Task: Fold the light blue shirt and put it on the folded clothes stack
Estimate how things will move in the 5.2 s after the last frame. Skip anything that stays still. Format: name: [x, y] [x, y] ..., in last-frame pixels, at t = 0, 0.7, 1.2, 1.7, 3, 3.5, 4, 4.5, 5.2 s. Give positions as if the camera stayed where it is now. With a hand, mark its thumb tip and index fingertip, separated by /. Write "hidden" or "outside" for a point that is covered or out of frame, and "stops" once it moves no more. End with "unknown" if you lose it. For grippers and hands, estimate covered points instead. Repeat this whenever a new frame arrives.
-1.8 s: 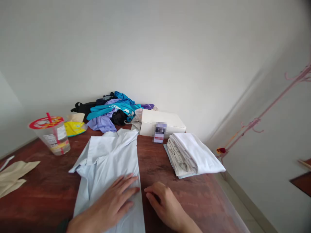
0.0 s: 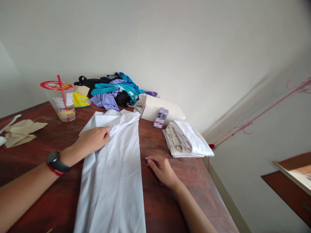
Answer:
light blue short-sleeved shirt: [115, 159] [116, 175] [116, 182] [118, 180] [130, 197] [130, 197] [131, 195] [138, 188] [138, 187]
left hand: [108, 134]/[105, 137] [139, 211]/[140, 219] outside/[160, 211] [139, 214]/[143, 216] [144, 179]/[137, 186] [144, 179]/[138, 186] [144, 179]/[138, 186] [137, 167]/[141, 160] [136, 170]/[140, 159]
right hand: [149, 161]/[145, 160] [157, 166]/[144, 169] [153, 175]/[142, 168] [144, 181]/[137, 170] [153, 163]/[147, 161] [153, 163]/[146, 161] [152, 167]/[145, 161] [181, 154]/[178, 149] [178, 157]/[174, 151]

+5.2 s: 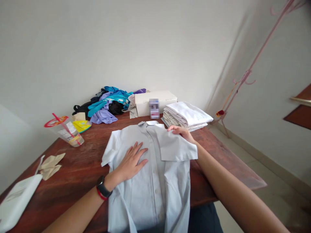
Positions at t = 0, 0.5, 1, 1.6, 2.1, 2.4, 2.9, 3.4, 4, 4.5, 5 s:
light blue short-sleeved shirt: [151, 172] [143, 175] [144, 176] [144, 176] [141, 180] [138, 183] [138, 184] [140, 183] stops
right hand: [173, 134]/[169, 132] [163, 138]/[153, 146] [161, 133]/[160, 127] [160, 140]/[154, 132] [157, 148]/[151, 150] [154, 158]/[149, 162] [157, 152]/[153, 154] [151, 158]/[154, 150] [150, 161]/[151, 154] stops

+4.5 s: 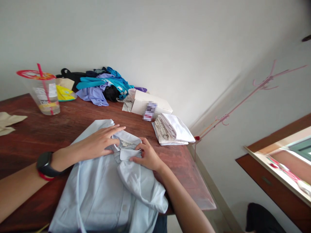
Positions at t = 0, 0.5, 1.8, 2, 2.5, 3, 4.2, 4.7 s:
left hand: [113, 148]/[116, 146] [111, 147]/[114, 147] [110, 137]/[120, 120] [111, 134]/[118, 117] [113, 134]/[121, 119] [113, 132]/[121, 127] [108, 129]/[106, 117] [104, 104]/[99, 86]
right hand: [130, 161]/[135, 153] [131, 162]/[135, 151] [135, 153]/[137, 147] [136, 152]/[137, 148] [133, 156]/[142, 150] [143, 142]/[143, 145] [148, 139]/[149, 135] [157, 136]/[157, 127]

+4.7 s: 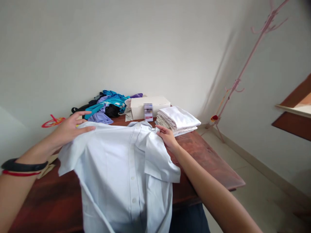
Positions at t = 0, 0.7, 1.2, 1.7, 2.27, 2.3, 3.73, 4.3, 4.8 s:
left hand: [97, 125]/[92, 113] [123, 137]/[123, 128] [138, 128]/[138, 125] [136, 130]/[135, 123] [134, 150]/[133, 141] [135, 151]/[133, 141] [135, 157]/[133, 142] [147, 155]/[149, 144] [167, 147]/[159, 133]
right hand: [156, 133]/[155, 126] [150, 139]/[150, 138] [150, 150]/[149, 139] [162, 141]/[160, 135] [148, 174]/[145, 160] [149, 174]/[145, 160] [166, 124]/[169, 118] [166, 123]/[168, 121] [165, 123]/[168, 123]

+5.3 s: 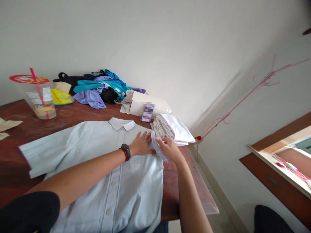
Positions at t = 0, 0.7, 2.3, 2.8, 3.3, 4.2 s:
light blue short-sleeved shirt: [108, 173] [108, 173] [97, 187] [97, 178] [93, 176] [94, 175]
left hand: [156, 151]/[155, 138] [153, 139]/[154, 139] [124, 118]/[128, 117] [135, 127]/[129, 125] [131, 135]/[131, 125] [109, 135]/[106, 126]
right hand: [156, 141]/[160, 146] [159, 144]/[160, 147] outside/[153, 232] unknown

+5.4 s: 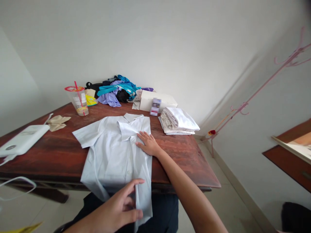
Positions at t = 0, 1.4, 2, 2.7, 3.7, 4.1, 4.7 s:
light blue short-sleeved shirt: [118, 155] [118, 157] [116, 156] [114, 153] [114, 158] [119, 155] [143, 149]
left hand: [140, 216]/[144, 182] [127, 135]/[130, 135] [131, 130]/[133, 125] [120, 180]/[119, 155] [112, 197]/[121, 184] [113, 212]/[118, 212] [129, 120]/[127, 115]

